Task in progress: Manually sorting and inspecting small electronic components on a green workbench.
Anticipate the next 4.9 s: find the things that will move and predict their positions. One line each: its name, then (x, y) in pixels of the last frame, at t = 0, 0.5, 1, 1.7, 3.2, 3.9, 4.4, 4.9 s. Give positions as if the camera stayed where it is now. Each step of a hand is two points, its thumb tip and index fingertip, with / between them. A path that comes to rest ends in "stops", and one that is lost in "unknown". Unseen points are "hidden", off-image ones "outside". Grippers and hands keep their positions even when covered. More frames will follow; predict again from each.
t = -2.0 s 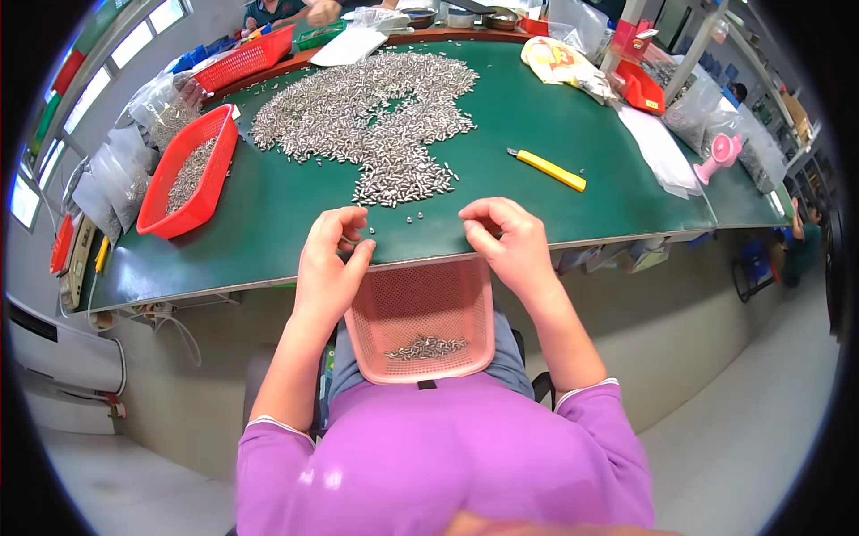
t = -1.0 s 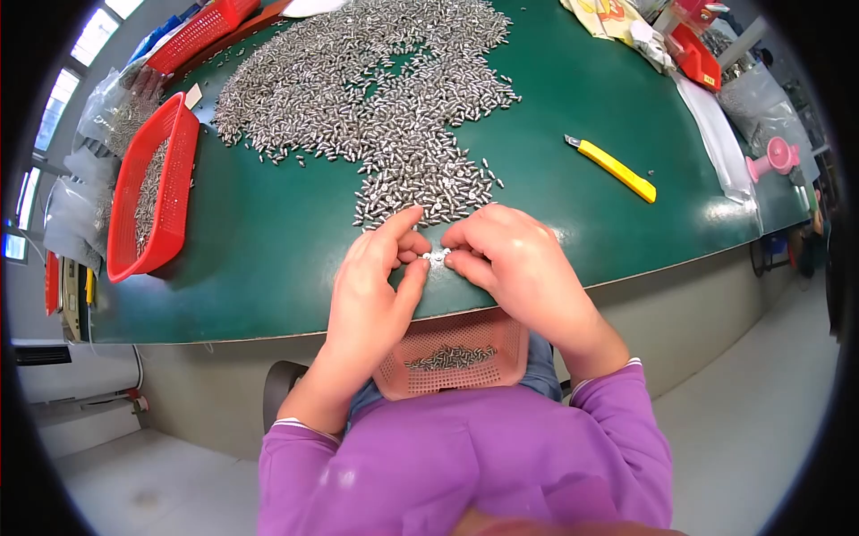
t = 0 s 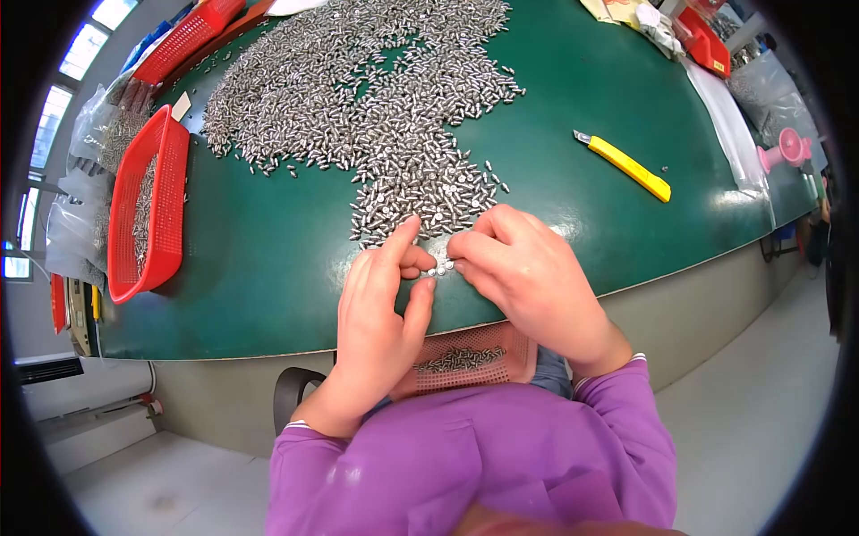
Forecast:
pink plastic mesh basket: (459, 356) (459, 356) (459, 356) (459, 356) (446, 330) (435, 282) stops
left hand: (422, 282)/(416, 218) (423, 280)/(418, 219) (419, 278)/(405, 211) (421, 277)/(411, 212) (355, 344)/(343, 330) (383, 301)/(379, 290) (382, 305)/(373, 294) (387, 310)/(382, 312)
right hand: (473, 267)/(462, 254) (474, 261)/(464, 246) (480, 255)/(484, 237) (459, 275)/(462, 256) (513, 326)/(534, 288) (493, 284)/(501, 268) (494, 289)/(505, 271) (495, 295)/(508, 288)

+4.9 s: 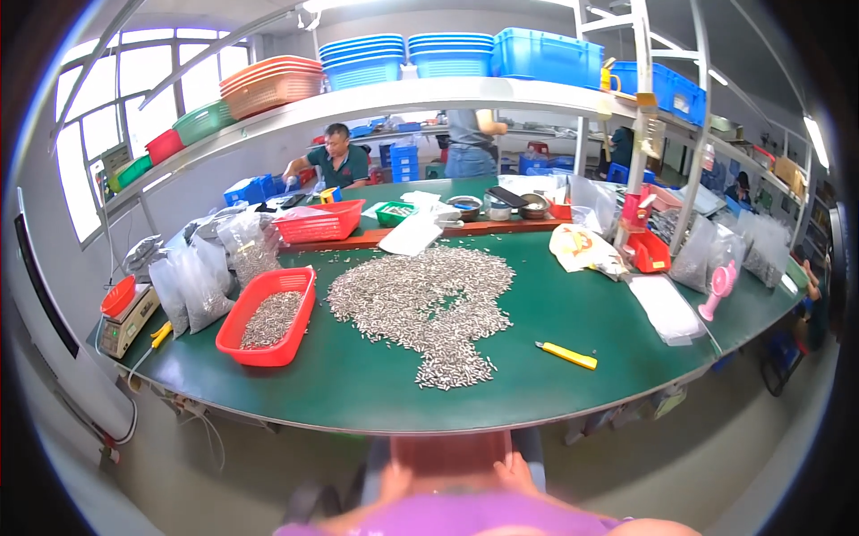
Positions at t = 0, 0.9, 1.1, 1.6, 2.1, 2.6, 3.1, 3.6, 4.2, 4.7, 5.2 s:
pink plastic mesh basket: (451, 460) (446, 479) (452, 474) (464, 461) stops
left hand: (407, 468)/(402, 471) (402, 480)/(394, 482) (383, 472)/(377, 467) (421, 422)/(411, 373) (447, 410)/(442, 365) (446, 414)/(445, 368) (441, 413)/(445, 364) (450, 415)/(450, 367) (443, 415)/(449, 368) (444, 413)/(447, 367) (439, 414)/(439, 366)
right hand: (493, 465)/(504, 463) (490, 471)/(505, 477) (515, 464)/(522, 464) (484, 410)/(485, 395) (465, 403)/(465, 393) (465, 406)/(468, 400) (466, 407)/(469, 396) (471, 407)/(472, 398) (472, 406)/(470, 396) (468, 410)/(471, 397) (472, 403)/(472, 396)

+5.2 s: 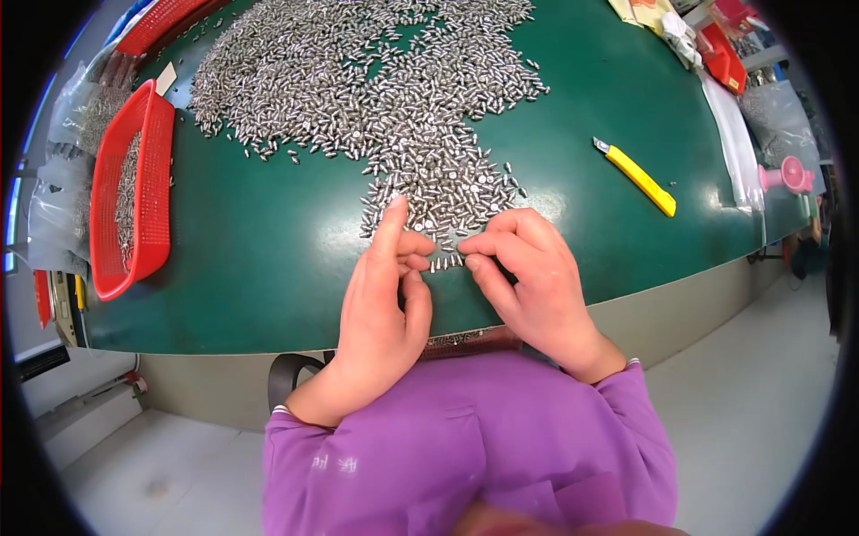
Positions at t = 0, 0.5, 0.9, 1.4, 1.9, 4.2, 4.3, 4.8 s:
small bunch of metal components: (446, 263) (444, 262) (440, 265) (440, 270) (441, 269) (442, 269) (442, 269) (442, 291)
left hand: (413, 278)/(400, 197) (432, 275)/(416, 197) (433, 273)/(425, 199) (431, 278)/(429, 205) (425, 281)/(429, 211) (414, 283)/(407, 204) (415, 283)/(406, 204) (426, 303)/(434, 230)
right hand: (474, 259)/(474, 249) (467, 265)/(474, 255) (463, 269)/(473, 256) (464, 274)/(472, 263) (470, 268)/(478, 260) (467, 274)/(464, 255) (467, 274)/(464, 255) (460, 300)/(464, 285)

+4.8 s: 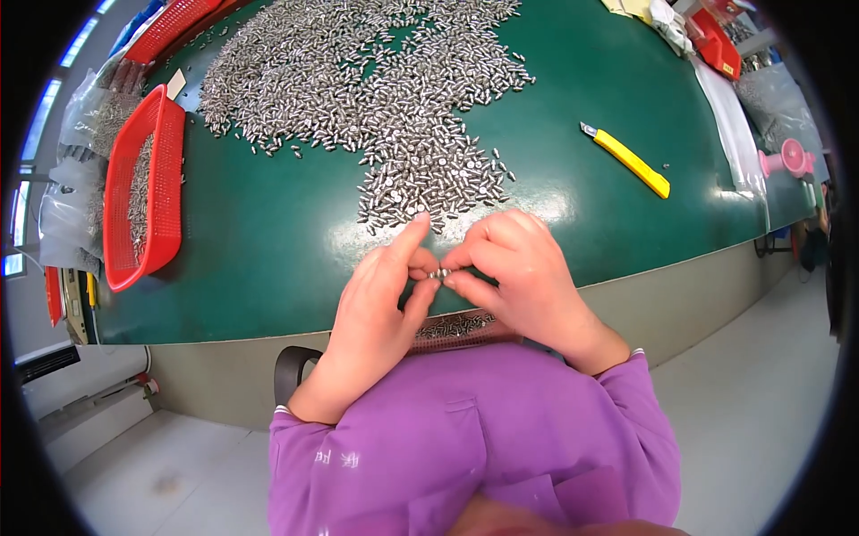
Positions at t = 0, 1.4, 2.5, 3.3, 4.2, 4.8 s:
left hand: (426, 287)/(429, 214) (423, 260)/(419, 192) (414, 260)/(413, 194) (407, 266)/(413, 198) (411, 271)/(397, 196) (416, 267)/(398, 195)
right hand: (457, 283)/(460, 267) (449, 261)/(464, 248) (448, 263)/(457, 247) (447, 264)/(443, 241) stops

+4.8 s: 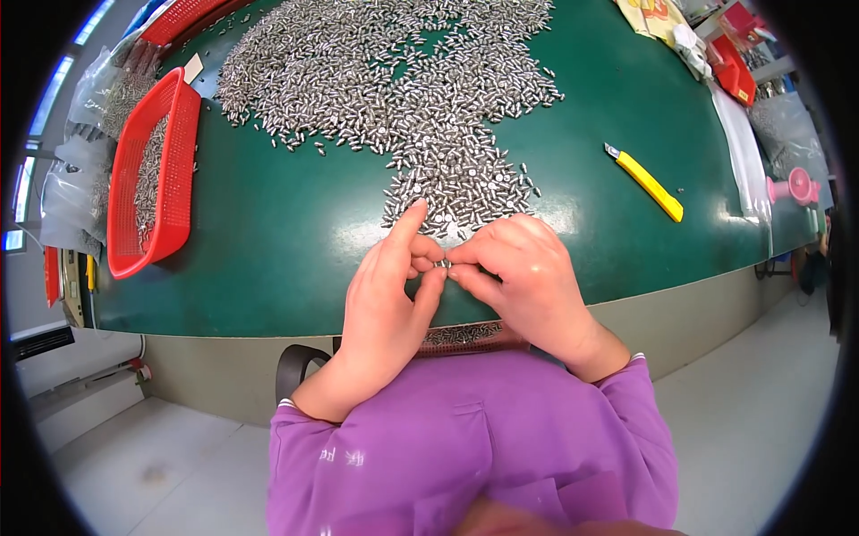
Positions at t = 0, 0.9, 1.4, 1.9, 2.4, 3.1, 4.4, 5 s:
small bunch of metal components: (442, 264) (440, 266) (442, 264) (446, 261) (459, 314) hidden hidden hidden
small bunch of metal components: hidden hidden hidden hidden hidden (448, 246) (437, 258) (436, 261)
left hand: (433, 274)/(421, 201) (431, 274)/(431, 203) (431, 273)/(432, 205) (423, 274)/(427, 204) (434, 311)/(461, 257) (434, 255)/(440, 191) (420, 267)/(420, 211) (425, 270)/(414, 209)
right hand: (463, 270)/(463, 257) (457, 276)/(461, 261) (465, 267)/(465, 257) (477, 261)/(470, 249) (479, 309)/(478, 301) (469, 255)/(470, 240) (461, 267)/(458, 253) (462, 270)/(458, 261)

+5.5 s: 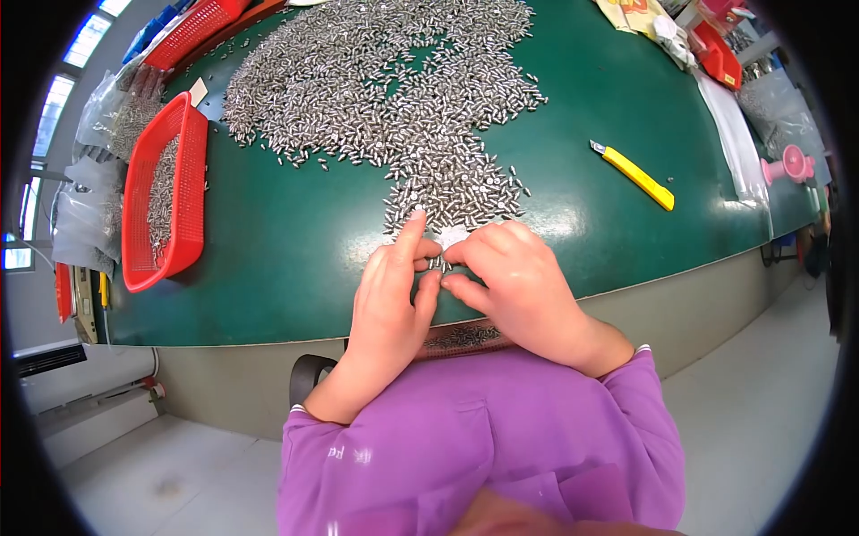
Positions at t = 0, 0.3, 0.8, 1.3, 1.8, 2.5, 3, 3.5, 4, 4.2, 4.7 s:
right hand: (459, 278)/(460, 262) (456, 275)/(459, 265) (461, 274)/(459, 257) (459, 272)/(462, 264) (463, 279)/(465, 267) (472, 277)/(464, 257) (462, 273)/(465, 265) (466, 257)/(459, 242) (475, 248)/(472, 237) (481, 240)/(482, 229) (493, 228)/(489, 219)

